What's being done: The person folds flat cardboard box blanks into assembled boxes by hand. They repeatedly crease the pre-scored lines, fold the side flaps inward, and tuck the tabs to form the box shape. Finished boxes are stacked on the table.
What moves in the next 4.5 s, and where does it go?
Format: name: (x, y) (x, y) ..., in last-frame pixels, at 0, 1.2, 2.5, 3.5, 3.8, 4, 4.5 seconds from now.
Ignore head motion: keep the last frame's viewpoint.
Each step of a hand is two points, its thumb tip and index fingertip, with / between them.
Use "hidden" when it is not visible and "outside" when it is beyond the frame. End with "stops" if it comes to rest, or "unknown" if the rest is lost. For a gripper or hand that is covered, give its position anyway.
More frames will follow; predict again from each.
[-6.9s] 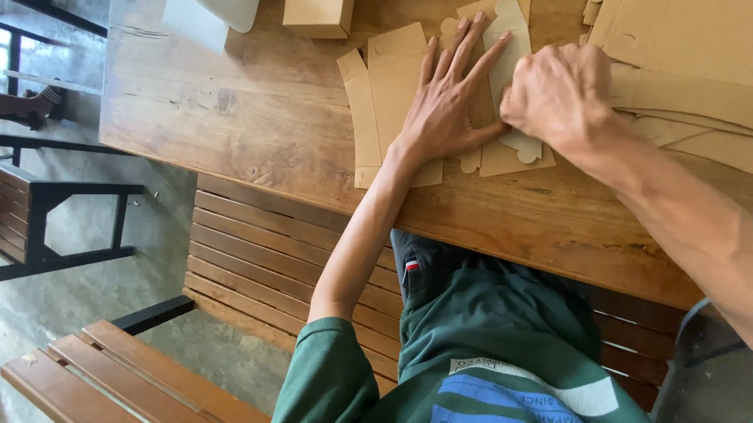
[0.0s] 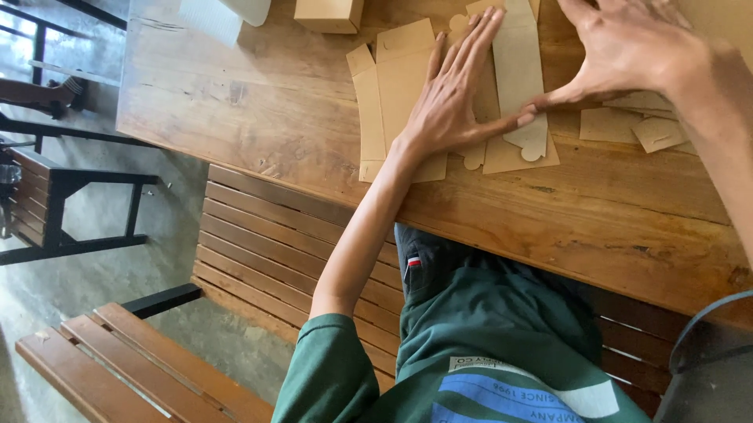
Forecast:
flat die-cut cardboard box blank: (454, 88) (486, 46) (487, 51) stops
left hand: (531, 120)/(496, 15) (342, 65)/(325, 24) (530, 155)/(492, 64) (532, 158)/(497, 67) (532, 157)/(498, 65) (534, 150)/(494, 63) (535, 151)/(493, 66)

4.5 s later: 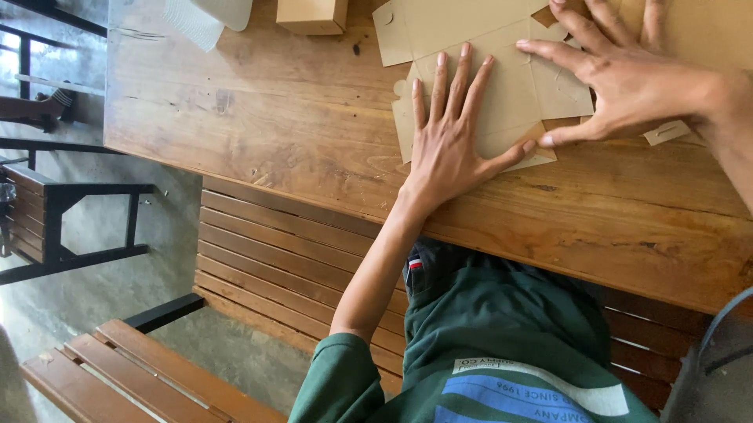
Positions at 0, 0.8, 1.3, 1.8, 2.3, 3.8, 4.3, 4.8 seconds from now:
left hand: (533, 146)/(486, 59) (532, 144)/(487, 58) (531, 143)/(487, 59) (530, 144)/(487, 59) (530, 143)/(487, 60) (473, 114)/(485, 75) (414, 200)/(403, 176) (457, 194)/(442, 164)
right hand: (543, 146)/(518, 43) (549, 157)/(519, 45) (537, 138)/(517, 41) (544, 150)/(518, 43) (547, 153)/(519, 43) (533, 131)/(520, 39) (527, 127)/(499, 62) (524, 143)/(468, 121)

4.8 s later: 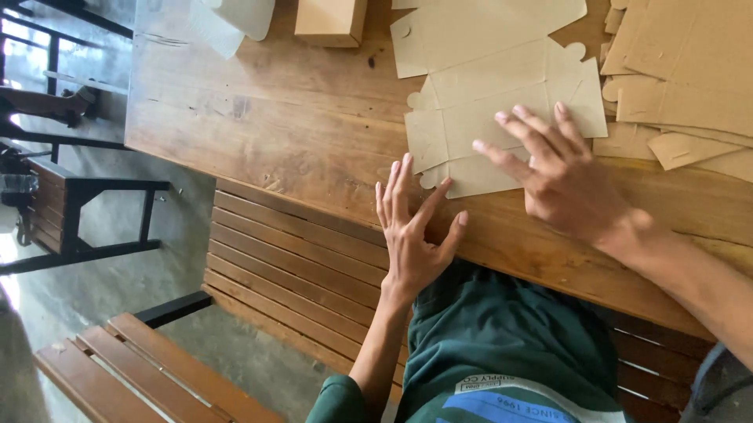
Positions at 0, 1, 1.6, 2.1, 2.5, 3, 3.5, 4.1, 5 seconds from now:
left hand: (464, 212)/(451, 182) (455, 209)/(450, 182) (466, 160)/(457, 99) (461, 196)/(457, 101) (459, 164)/(460, 98) (464, 190)/(462, 94) (461, 168)/(462, 94) (464, 185)/(462, 95) (462, 167)/(461, 97)
right hand: (534, 164)/(478, 141) (493, 194)/(462, 170) (496, 195)/(471, 169) (499, 195)/(468, 172) (506, 196)/(472, 172) stops

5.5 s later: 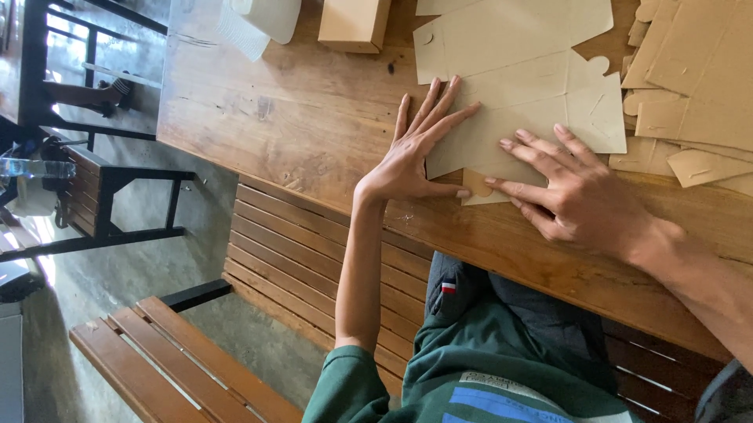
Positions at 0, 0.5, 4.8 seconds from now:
left hand: (476, 195)/(477, 106) (472, 165)/(473, 102) (483, 168)/(486, 101)

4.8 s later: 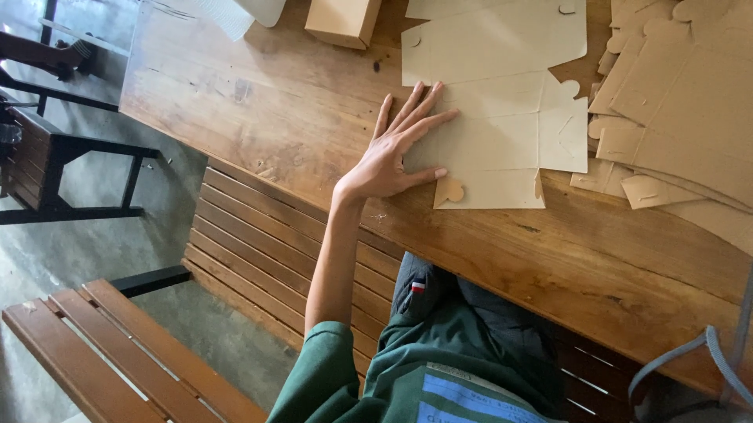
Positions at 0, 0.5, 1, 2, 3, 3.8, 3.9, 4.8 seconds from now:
left hand: (449, 178)/(457, 114) (450, 173)/(457, 113) (433, 169)/(452, 148) (441, 180)/(419, 180) (516, 184)/(517, 132) (528, 194)/(523, 133) stops

